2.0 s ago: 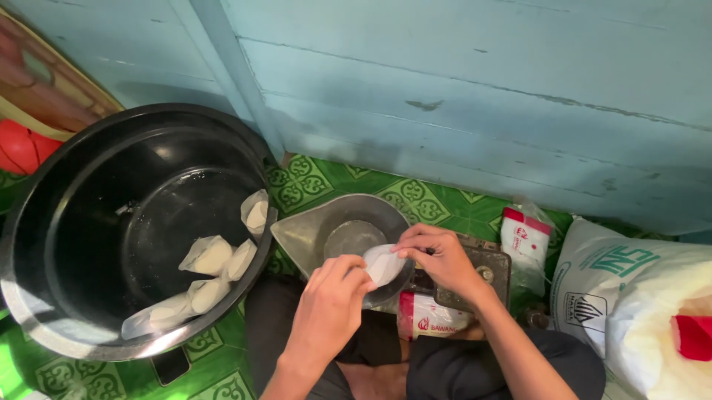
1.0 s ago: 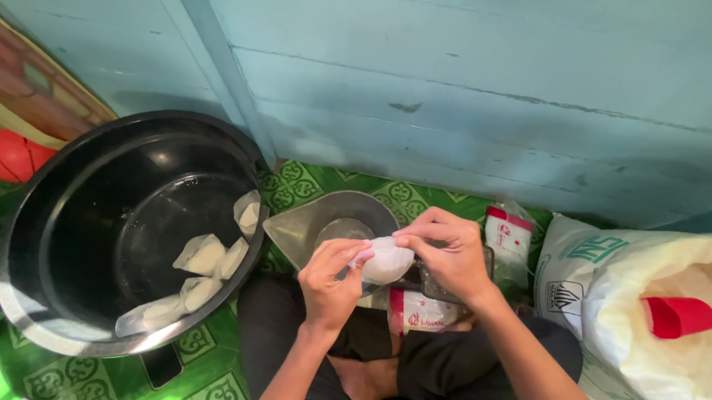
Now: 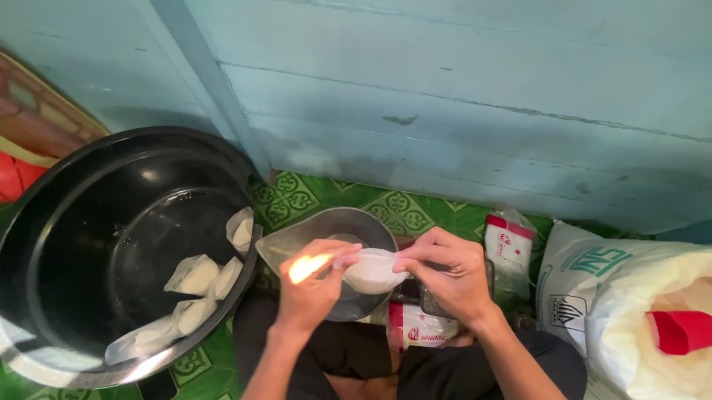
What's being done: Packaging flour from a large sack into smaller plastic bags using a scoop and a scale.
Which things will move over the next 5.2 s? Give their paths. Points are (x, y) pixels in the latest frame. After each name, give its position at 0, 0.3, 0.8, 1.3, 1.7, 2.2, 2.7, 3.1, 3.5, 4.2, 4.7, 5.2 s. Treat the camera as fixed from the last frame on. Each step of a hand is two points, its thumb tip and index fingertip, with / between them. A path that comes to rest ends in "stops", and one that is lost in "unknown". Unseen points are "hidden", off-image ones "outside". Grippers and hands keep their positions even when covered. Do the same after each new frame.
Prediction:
filled clear plastic bag of flour: (374, 271) (383, 268) (386, 285) (360, 268) (359, 265) (368, 270) (384, 278) (385, 276) (420, 280) (441, 276) (439, 284) (408, 288)
left hand: (354, 259)/(358, 249) (310, 266)/(338, 237) (419, 325)/(407, 260) (399, 318)/(386, 269) (396, 319)/(384, 270) (404, 318)/(388, 265) (405, 321)/(394, 279) (420, 327)/(403, 271) (417, 328)/(397, 262) (390, 325)/(386, 293) (405, 350)/(386, 268) (400, 333)/(387, 284)
right hand: (401, 266)/(397, 261) (409, 255)/(409, 246) (421, 269)/(421, 259) (417, 320)/(410, 296) (416, 316)/(417, 315) (404, 328)/(409, 287) (408, 325)/(421, 286) (418, 319)/(424, 290) (417, 348)/(411, 270) (439, 308)/(447, 256) (402, 330)/(422, 266) (459, 300)/(443, 264)

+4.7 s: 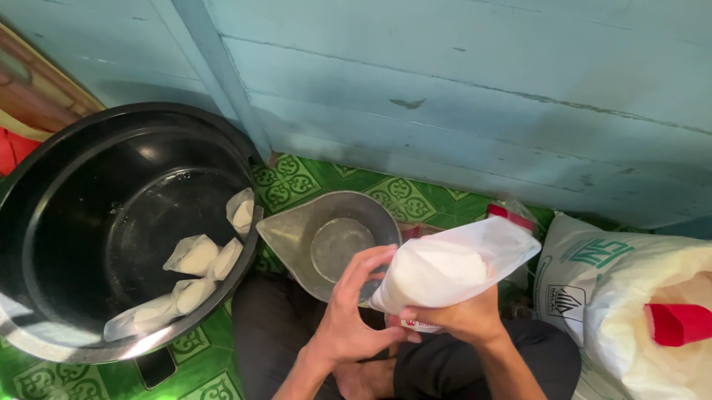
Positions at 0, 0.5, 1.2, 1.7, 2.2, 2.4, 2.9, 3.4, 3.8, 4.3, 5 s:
filled clear plastic bag of flour: (447, 270) (415, 274) (365, 258) (361, 269) (368, 268) (372, 260) (399, 278) (403, 297) (358, 298) (189, 308) (85, 219)
left hand: (412, 335)/(396, 252) (408, 318)/(396, 269) (405, 310)/(391, 268) (399, 315)/(388, 272) (406, 316)/(391, 263) (405, 315)/(396, 270) (408, 324)/(398, 274) (397, 336)/(387, 264) (353, 322)/(342, 266) (233, 363)/(188, 271) (64, 235)/(48, 221)
right hand: (409, 315)/(430, 253) (466, 287)/(450, 251) (413, 303)/(415, 278) (419, 303)/(420, 294) (419, 307)/(425, 291) (418, 319)/(421, 280) (414, 301)/(420, 257) (388, 319)/(394, 267) (368, 325)/(367, 258) (225, 301)/(220, 295) (130, 183)/(111, 179)

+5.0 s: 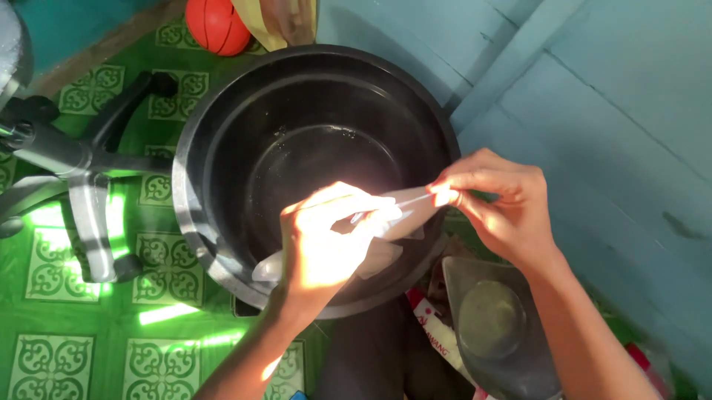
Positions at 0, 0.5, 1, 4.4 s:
filled clear plastic bag of flour: (397, 214) (385, 195) (382, 214) (344, 201)
left hand: (378, 223)/(380, 205) (377, 198)/(382, 192) (374, 218)/(380, 215) (303, 366)/(307, 344)
right hand: (443, 197)/(438, 188) (400, 175)/(399, 172) (394, 199)/(392, 199) outside

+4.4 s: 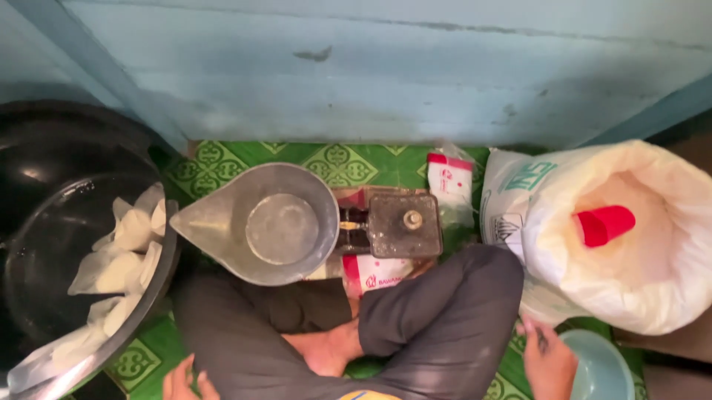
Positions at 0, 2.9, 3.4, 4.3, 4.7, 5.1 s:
flat clear plastic bag: hidden hidden hidden (422, 279) (412, 262) (376, 255)
right hand: (529, 328)/(529, 325) (447, 200)/(444, 204) (462, 196)/(459, 196) (453, 273)/(432, 288) (499, 222)/(477, 223) (449, 233)/(456, 204)

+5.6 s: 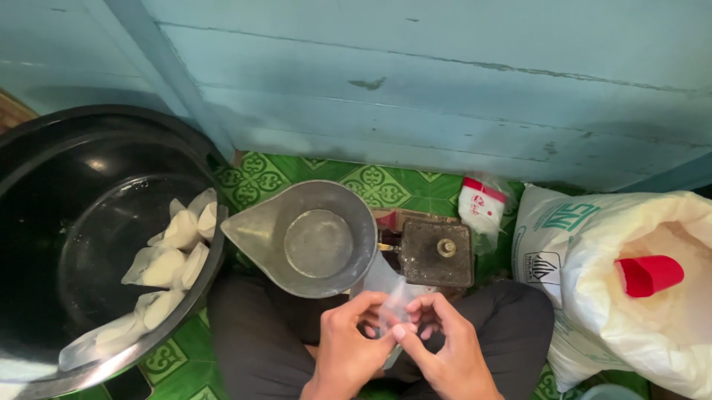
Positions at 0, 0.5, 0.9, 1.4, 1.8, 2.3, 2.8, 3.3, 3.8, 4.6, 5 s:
flat clear plastic bag: (389, 300) (391, 312) (396, 300) (407, 302) (418, 275) (468, 248) (560, 267) (608, 231) (557, 233) stops
red plastic scoop cup: (650, 276) (650, 276) (650, 276) (650, 276) (650, 276) (650, 276) (650, 276) (650, 276) (650, 276) (635, 261) (664, 255)
left hand: (402, 330)/(392, 305) (388, 325)/(385, 307) (380, 327)/(389, 328) (386, 323)/(401, 313) (422, 311)/(435, 284) (507, 291)/(524, 256) (569, 290)/(590, 255) (623, 271)/(657, 234) (599, 275)/(623, 240) (609, 269)/(630, 243) (615, 268)/(636, 243)
right hand: (400, 333)/(406, 312) (411, 322)/(409, 315) (427, 309)/(429, 303) (447, 309)/(446, 302) (449, 308)/(446, 293) (513, 292)/(539, 286) (619, 293)/(626, 290) (644, 292)/(668, 246) (637, 288)/(647, 252) (621, 273)/(645, 251) (641, 270)/(676, 243)

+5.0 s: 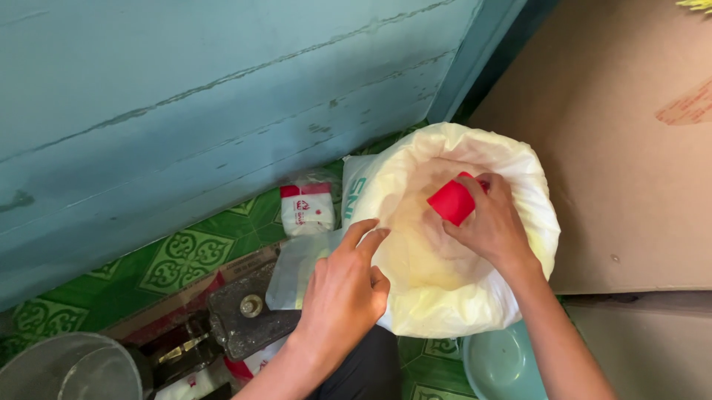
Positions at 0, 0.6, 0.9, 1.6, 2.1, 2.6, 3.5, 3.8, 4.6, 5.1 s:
flat clear plastic bag: (297, 270) (310, 264) (314, 256) (309, 259) (314, 256) (316, 261) (329, 256) stops
red plastic scoop cup: (454, 200) (431, 221) (431, 223) (464, 221) (448, 228) (446, 230) (451, 224) (449, 221) (440, 223) (433, 222)
left hand: (369, 278)/(383, 235) (364, 276)/(378, 234) (365, 273)/(378, 231) (386, 245)/(395, 210) (397, 249)/(404, 215) (403, 252)/(406, 214) (417, 254)/(416, 213) (421, 252)/(418, 213) (411, 249)/(413, 225) (409, 252)/(410, 228)
right hand: (443, 224)/(460, 181) (426, 236)/(434, 205) (437, 229)/(442, 204) (468, 219)/(481, 190) (431, 228)/(462, 203) (416, 227)/(465, 206) (424, 233)/(475, 205) (420, 233)/(474, 201) (408, 233)/(468, 202) (407, 235)/(458, 197)

